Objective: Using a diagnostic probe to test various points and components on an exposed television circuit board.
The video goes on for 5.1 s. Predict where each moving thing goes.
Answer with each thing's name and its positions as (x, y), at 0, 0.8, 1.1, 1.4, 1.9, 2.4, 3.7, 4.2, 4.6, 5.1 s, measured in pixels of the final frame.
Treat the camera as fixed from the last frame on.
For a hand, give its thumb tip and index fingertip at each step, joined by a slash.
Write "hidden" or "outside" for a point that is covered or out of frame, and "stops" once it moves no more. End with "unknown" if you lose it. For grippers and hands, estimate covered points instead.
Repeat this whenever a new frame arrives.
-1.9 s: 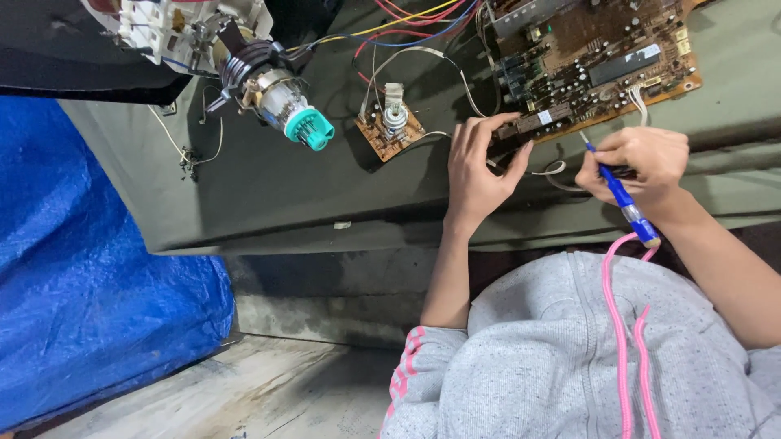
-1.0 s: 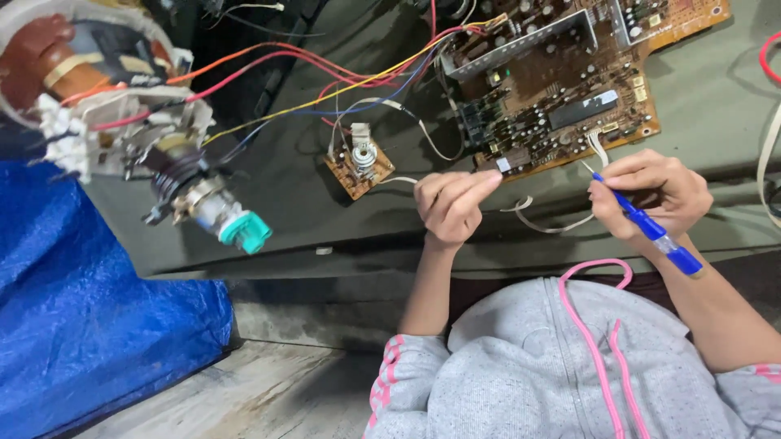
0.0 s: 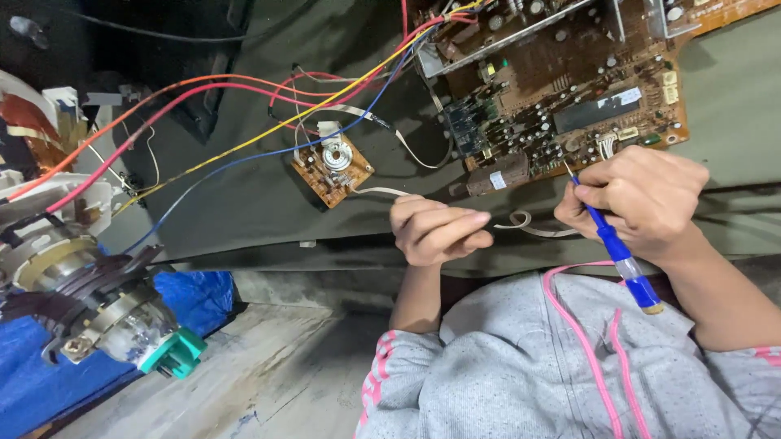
left hand: (486, 236)/(483, 217) (506, 232)/(500, 212) (512, 226)/(505, 205) (511, 225)/(504, 204) (513, 224)/(503, 206) (513, 225)/(503, 206) (521, 215)/(517, 194) stops
right hand: (574, 174)/(592, 201) (567, 168)/(584, 191) (566, 168)/(586, 190) (563, 167)/(583, 190) (567, 165)/(581, 189) (567, 167)/(581, 190) (572, 167)/(584, 191) (572, 171)/(583, 192) (572, 174)/(590, 199) (572, 173)/(590, 198)

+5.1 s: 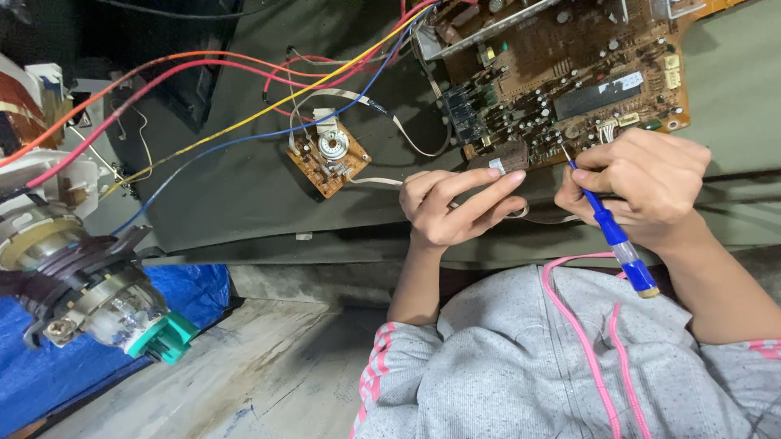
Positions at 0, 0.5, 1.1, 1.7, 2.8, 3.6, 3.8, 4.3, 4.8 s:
blue tester screwdriver: (608, 224) (607, 224) (609, 224) (619, 222) (597, 217) (587, 202) (581, 197) (566, 193) (566, 194)
left hand: (521, 199)/(517, 177) (519, 199)/(515, 177) (510, 192)/(503, 169) (493, 197)/(494, 173) (408, 186)/(447, 176) (413, 175)/(448, 169) stops
right hand: (572, 157)/(590, 183) (570, 158)/(587, 183) (570, 158)/(588, 183) (567, 158)/(578, 190) (545, 165)/(567, 181) (557, 143)/(565, 163) (543, 139)/(554, 159) (534, 131)/(542, 153) (536, 132)/(543, 155)

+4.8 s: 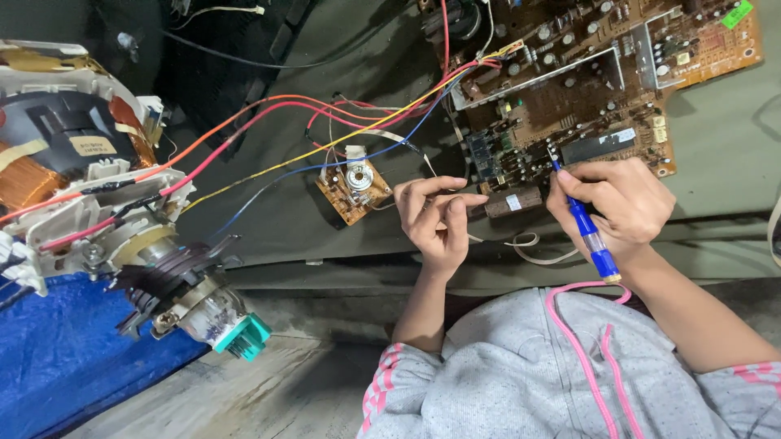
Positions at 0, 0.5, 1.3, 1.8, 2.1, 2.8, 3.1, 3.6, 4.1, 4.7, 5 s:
left hand: (455, 199)/(482, 196) (515, 214)/(499, 188) (527, 206)/(509, 190) (527, 205)/(506, 192) (527, 206)/(506, 192) (529, 206)/(511, 193) stops

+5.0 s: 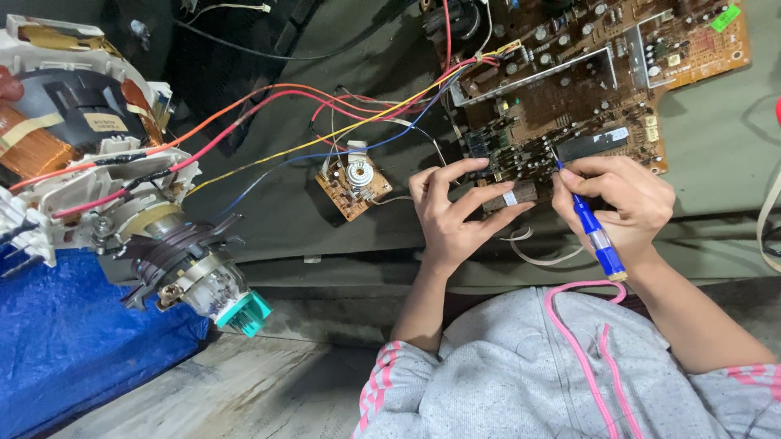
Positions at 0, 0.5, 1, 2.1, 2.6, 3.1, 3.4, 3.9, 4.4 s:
right hand: (557, 170)/(567, 187) (556, 169)/(566, 189) (559, 170)/(565, 189) (572, 168)/(581, 178) (568, 177)/(584, 206) (565, 176)/(580, 205) (562, 176)/(581, 205) (561, 177)/(579, 206) (568, 173)/(584, 200)

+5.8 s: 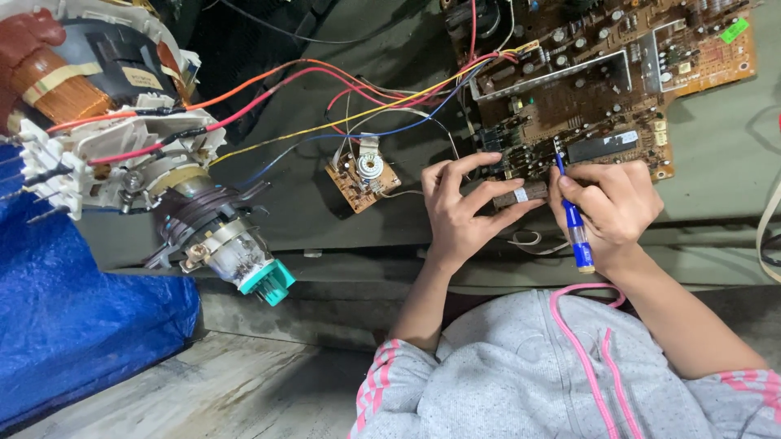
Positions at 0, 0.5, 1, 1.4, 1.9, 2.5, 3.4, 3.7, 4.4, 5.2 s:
blue tester screwdriver: (571, 212) (572, 212) (590, 209) (588, 208) (585, 210) (596, 209) (617, 211) (699, 204) (652, 186) (633, 184)
right hand: (557, 163)/(565, 189) (556, 162)/(566, 193) (571, 164)/(585, 193) (566, 164)/(578, 188) (560, 167)/(574, 191) (569, 163)/(580, 190) (587, 160)/(601, 190) (666, 153)/(690, 166) (614, 127)/(638, 190) (606, 129)/(619, 172)

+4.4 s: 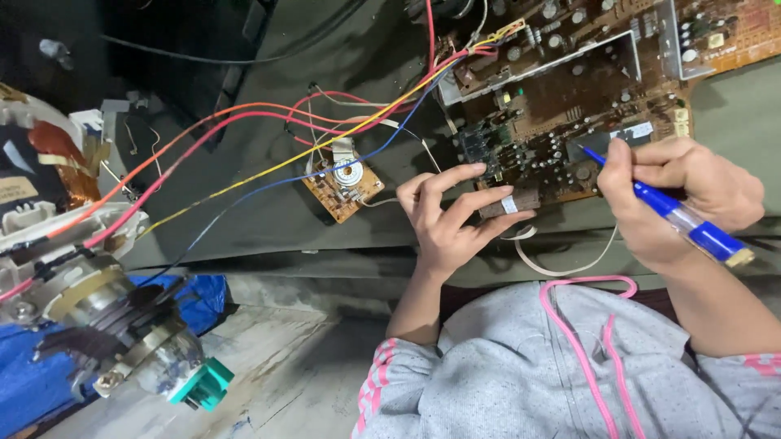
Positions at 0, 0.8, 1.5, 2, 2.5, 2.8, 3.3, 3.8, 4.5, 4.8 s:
blue tester screwdriver: (661, 202) (638, 199) (631, 199) (630, 200) (636, 201) (630, 200) (617, 203) (631, 203) (704, 234) (752, 189)
right hand: (617, 127)/(644, 207) (607, 131)/(622, 182) (595, 137)/(624, 191) (595, 136)/(621, 186) (608, 134)/(627, 190) (605, 136)/(623, 186) (602, 132)/(619, 202) (611, 135)/(622, 186) (683, 170)/(688, 201) (709, 144)/(725, 159)

